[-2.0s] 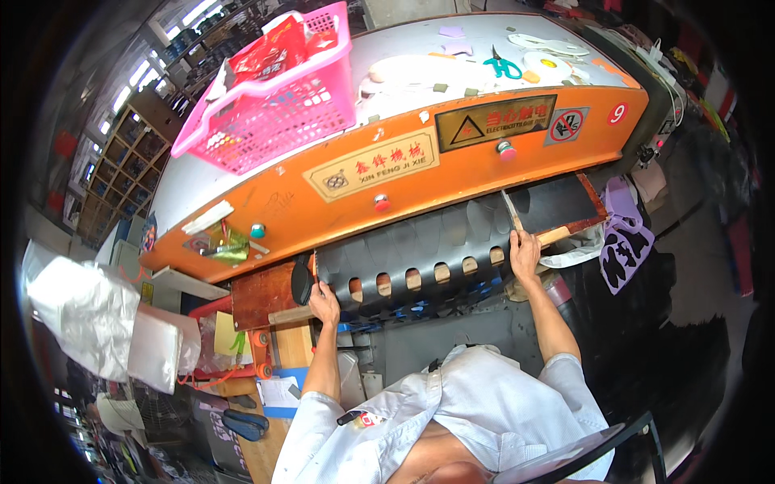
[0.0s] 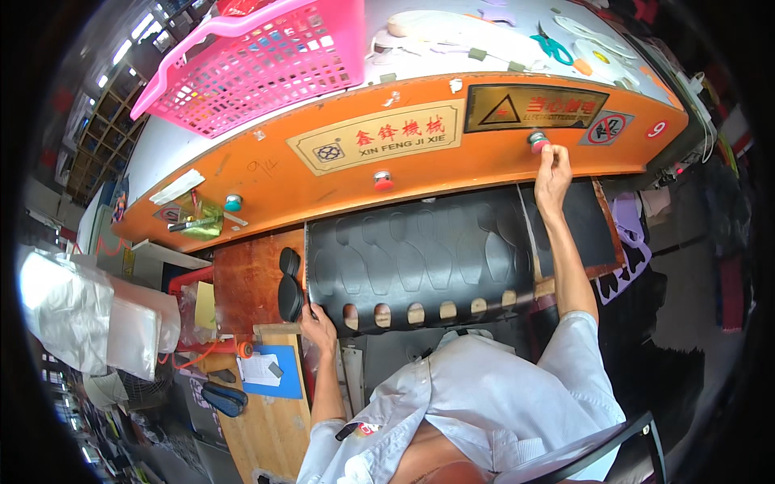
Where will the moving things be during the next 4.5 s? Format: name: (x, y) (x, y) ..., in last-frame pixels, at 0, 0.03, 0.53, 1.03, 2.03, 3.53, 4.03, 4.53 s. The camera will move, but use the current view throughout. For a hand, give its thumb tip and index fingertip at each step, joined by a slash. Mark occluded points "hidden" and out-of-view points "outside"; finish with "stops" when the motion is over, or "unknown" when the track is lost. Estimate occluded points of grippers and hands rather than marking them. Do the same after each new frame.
black rubber sheet: (418, 258) (417, 255) (413, 233) (415, 223) (420, 259) (417, 264) (413, 236) (421, 237)
sliding wooden press tray: (418, 260) (417, 257) (422, 239) (422, 227) (425, 261) (423, 264) (425, 240) (428, 240)
left hand: (313, 305)/(314, 307) (312, 299)/(314, 302) (305, 254)/(307, 260) (300, 244)/(303, 251) (312, 295)/(315, 299) (311, 322)/(314, 326) (299, 267)/(301, 275) (301, 262)/(303, 270)
right hand: (546, 152)/(542, 159) (545, 143)/(542, 150) (544, 204)/(543, 212) (525, 193)/(529, 200) (530, 265)/(532, 265) (548, 184)/(543, 188) (540, 205)/(540, 210) (523, 236)/(525, 242)

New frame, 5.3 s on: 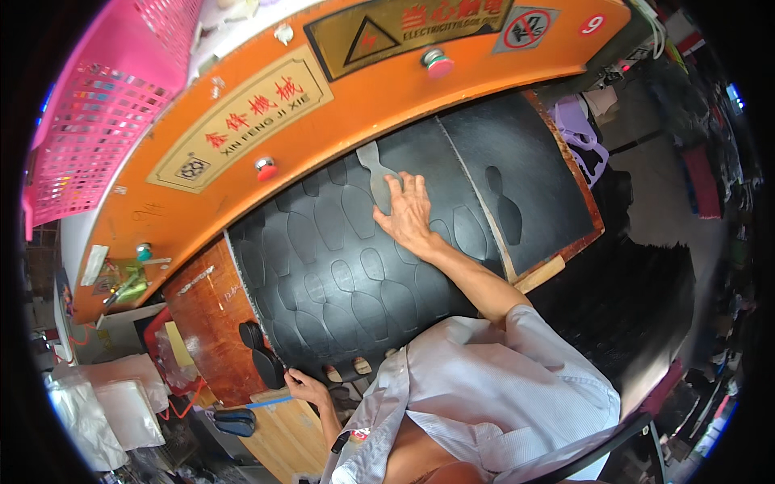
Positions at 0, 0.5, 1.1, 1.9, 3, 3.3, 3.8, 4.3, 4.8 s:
black rubber sheet: (357, 264) (356, 266) (353, 230) (340, 208) (364, 252) stops
metal sole-shaped cutting die: (379, 177) (405, 170) (406, 145) hidden (416, 178) (426, 188) (440, 164) (429, 158) (437, 155)
sliding wooden press tray: (381, 257) (379, 261) (368, 224) (356, 200) (389, 244) stops
left hand: (289, 369)/(295, 370) (294, 383)/(299, 383) (268, 327)/(273, 327) (239, 280)/(243, 283) (299, 384)/(303, 385) (298, 384)/(301, 383) (297, 379)/(297, 377) stops
right hand: (375, 211)/(390, 177) (412, 206)/(425, 178) (470, 97)/(470, 104) (455, 175)/(460, 181) (414, 199)/(428, 169) (450, 205)/(437, 177) (453, 182)/(453, 163) (437, 182)/(447, 167) (441, 175)/(451, 162)

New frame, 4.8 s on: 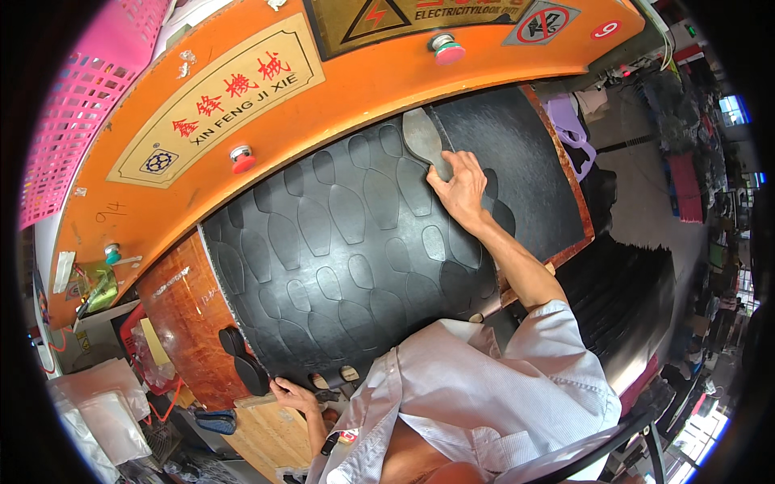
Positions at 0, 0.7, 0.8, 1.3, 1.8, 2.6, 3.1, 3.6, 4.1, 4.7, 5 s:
black rubber sheet: (343, 244) (342, 237) (343, 229) (324, 213) (326, 206) (353, 243) stops
metal sole-shaped cutting die: (427, 145) (418, 135) (418, 135) (418, 135) (418, 135) (418, 135) (491, 165) (532, 206) stops
sliding wooden press tray: (367, 237) (364, 227) (362, 218) (339, 199) (337, 190) (367, 222) stops
stack of black cut soles: hidden hidden hidden hidden hidden hidden hidden hidden (474, 266) (424, 272) (435, 272)
left hand: (276, 378)/(274, 374) (264, 359)/(266, 358) (259, 350)/(261, 349) (225, 299)/(230, 300) (217, 291)/(221, 292) (298, 335)/(277, 326) (382, 259)/(365, 234) (365, 237)/(347, 213) (468, 290)/(487, 268) (406, 266)/(404, 246) (428, 282)/(414, 249)
right hand: (433, 169)/(445, 155) (482, 160)/(478, 158) (486, 148)/(481, 148) (449, 74)/(452, 82) (463, 177)/(466, 187) (457, 206)/(484, 180) (495, 192)/(495, 184) (489, 274)/(490, 283) (489, 274)/(476, 280) (451, 289)/(457, 279) (442, 279)/(446, 264)

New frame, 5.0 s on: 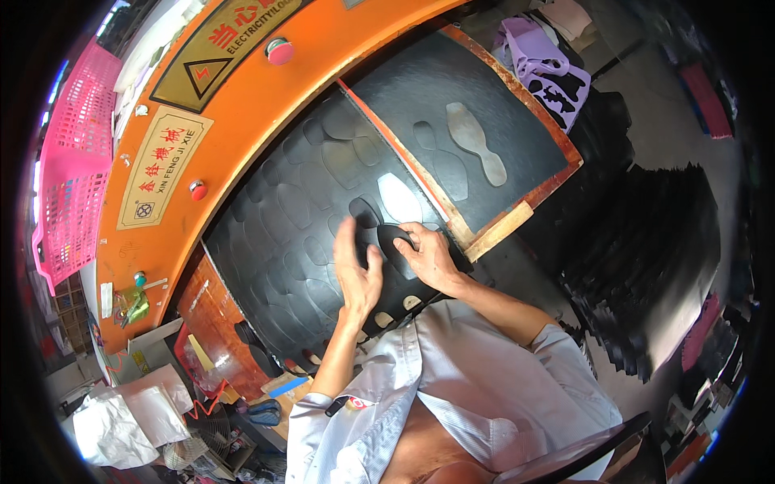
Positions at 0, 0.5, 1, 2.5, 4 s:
stack of black cut soles: (384, 236) (388, 239) (320, 224) (352, 269) (252, 299)
left hand: (373, 247)/(348, 219) (412, 284)/(394, 237) (308, 223)/(313, 205) (350, 291)/(363, 263) (280, 313)/(258, 293)
right hand: (397, 242)/(403, 227) (419, 256)/(420, 263) (414, 272)/(418, 268) (377, 270)/(381, 282) (329, 311)/(337, 319)

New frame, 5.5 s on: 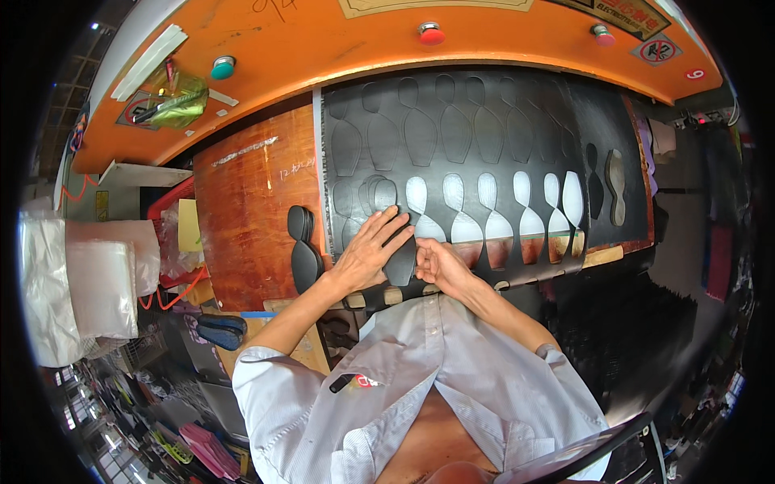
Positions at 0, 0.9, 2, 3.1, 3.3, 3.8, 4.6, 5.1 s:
stack of black cut soles: (395, 232) (354, 238) (404, 222) (422, 216) (359, 225) (277, 248) stops
left hand: (384, 266)/(412, 229) (362, 269)/(369, 234) (405, 275)/(389, 225) (394, 243)/(358, 215) (358, 240)/(351, 226) (273, 254)/(277, 250) (328, 235)/(325, 237) (317, 226)/(317, 244)
right hand: (420, 238)/(420, 258) (380, 242)/(381, 261) (414, 246)/(411, 229) (419, 215)/(421, 198) (355, 213)/(360, 200) (380, 239)/(378, 227) (581, 213)/(584, 217) (575, 201)/(573, 215)

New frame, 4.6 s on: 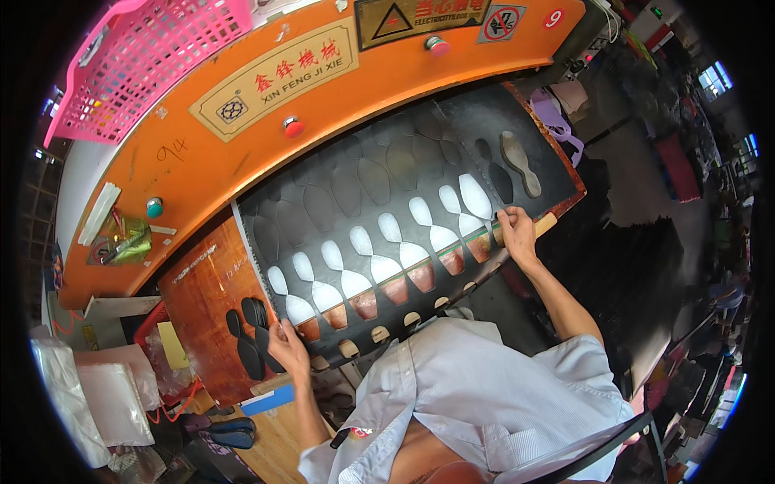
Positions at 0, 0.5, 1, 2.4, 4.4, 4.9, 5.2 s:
black rubber sheet: (369, 224) (377, 235) (396, 237) (381, 250) stops
stack of black cut soles: hidden hidden hidden (456, 217) (392, 200) (378, 208) (413, 228)
left hand: (283, 320)/(283, 323) (272, 316)/(278, 331) (359, 273)/(346, 255) (459, 259)/(460, 217) (390, 183)/(387, 198) (372, 195)/(369, 211) (422, 254)/(429, 231)
right hand: (498, 210)/(504, 211) (486, 202)/(492, 215) (488, 228)/(485, 230) (468, 224)/(468, 219) (432, 276)/(435, 279) (431, 255)/(432, 249) (409, 201)/(413, 221)

